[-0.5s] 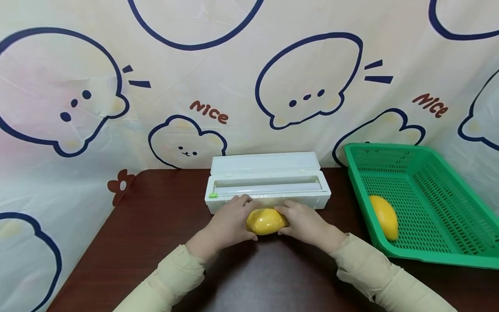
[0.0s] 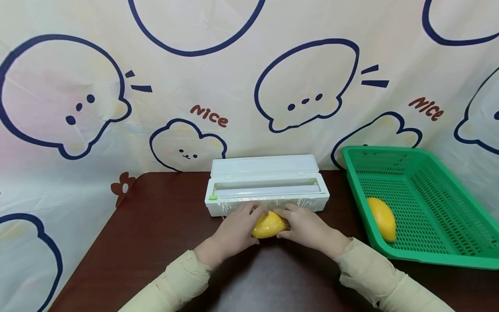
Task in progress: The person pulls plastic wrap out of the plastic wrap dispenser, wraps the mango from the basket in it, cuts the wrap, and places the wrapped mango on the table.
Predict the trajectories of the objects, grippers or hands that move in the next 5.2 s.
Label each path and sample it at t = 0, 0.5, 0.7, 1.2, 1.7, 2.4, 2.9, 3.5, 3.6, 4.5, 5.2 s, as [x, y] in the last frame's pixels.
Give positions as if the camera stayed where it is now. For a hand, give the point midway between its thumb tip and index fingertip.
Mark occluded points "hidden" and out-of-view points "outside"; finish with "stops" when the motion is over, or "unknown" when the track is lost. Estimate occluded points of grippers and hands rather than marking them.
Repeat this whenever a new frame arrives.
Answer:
yellow mango: [268, 224] [267, 222] [267, 222] [266, 220] [266, 219] [263, 216] [263, 215] [262, 214] [263, 215] [263, 217] [264, 221]
left hand: [258, 228] [256, 224] [256, 224] [255, 223] [257, 221] [250, 219] [248, 217] [248, 219] [247, 219] [248, 222] [248, 224]
right hand: [271, 223] [273, 219] [276, 220] [284, 219] [266, 219] [266, 215] [267, 214] [266, 215] [266, 215] [266, 217] [267, 223]

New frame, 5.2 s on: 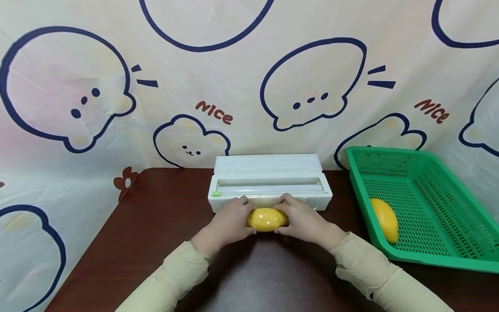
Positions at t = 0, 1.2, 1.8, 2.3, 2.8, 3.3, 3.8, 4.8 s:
yellow mango: [267, 219] [268, 211] [266, 209] [264, 207] [265, 208] [265, 209] [264, 211] [265, 214]
left hand: [250, 222] [256, 213] [256, 211] [250, 208] [248, 210] [248, 213] [248, 215] [249, 218]
right hand: [269, 221] [268, 210] [270, 207] [270, 207] [272, 209] [271, 211] stops

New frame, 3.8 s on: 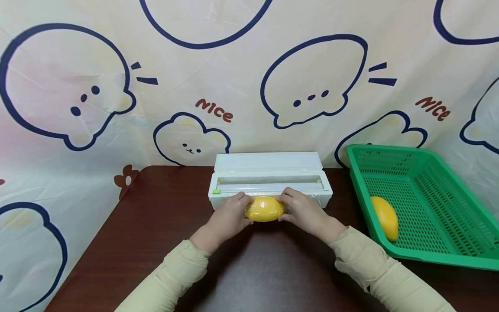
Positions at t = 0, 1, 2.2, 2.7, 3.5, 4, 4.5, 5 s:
yellow mango: [264, 209] [265, 212] [265, 214] [265, 215] [264, 217] stops
clear plastic wrap sheet: [265, 203] [266, 205] [267, 205] [268, 207] [267, 208] [266, 209] [246, 213] [246, 213]
left hand: [249, 213] [249, 216] [249, 217] [248, 210] [243, 212] [228, 194] [215, 192] [217, 195]
right hand: [271, 210] [271, 212] [272, 214] [272, 214] [272, 215] [272, 214] [248, 198] [215, 193]

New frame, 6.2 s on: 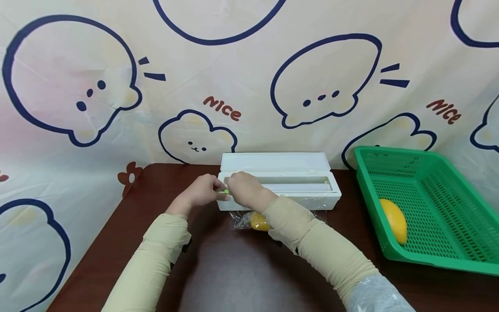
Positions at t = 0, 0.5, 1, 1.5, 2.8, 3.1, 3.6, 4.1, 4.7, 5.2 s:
clear plastic wrap sheet: [251, 217] [251, 217] [251, 217] [251, 217] [251, 217] [251, 217] [251, 217] [275, 212] stops
small green slide cutter: [226, 192] [242, 191] [277, 190] [291, 190] [334, 189] [334, 189] hidden hidden hidden hidden
left hand: [223, 196] [222, 196] [222, 195] [222, 196] [222, 196] [222, 196] [222, 193] [221, 189] [243, 203] [244, 206]
right hand: [228, 190] [242, 191] [277, 190] [291, 190] [331, 191] [331, 191] [326, 189] [301, 200] [298, 200] [294, 202]

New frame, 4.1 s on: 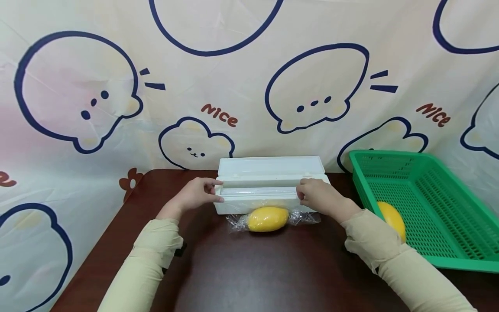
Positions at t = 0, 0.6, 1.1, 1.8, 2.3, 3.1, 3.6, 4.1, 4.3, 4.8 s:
left hand: [219, 192] [240, 206] [241, 208] [242, 216] [242, 227] [242, 233] [243, 228] [243, 222] [245, 222] [250, 215]
right hand: [296, 202] [294, 202] [290, 204] [293, 213] [292, 218] [290, 224] [282, 215] stops

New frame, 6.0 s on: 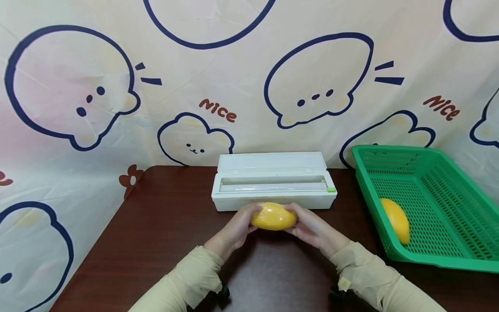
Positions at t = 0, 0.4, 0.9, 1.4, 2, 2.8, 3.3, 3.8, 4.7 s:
left hand: [260, 207] [261, 202] [266, 206] [267, 209] [273, 212] [272, 226] [272, 219] [272, 218] [262, 205]
right hand: [275, 208] [272, 206] [273, 210] [278, 214] [272, 216] [274, 227] [278, 213] stops

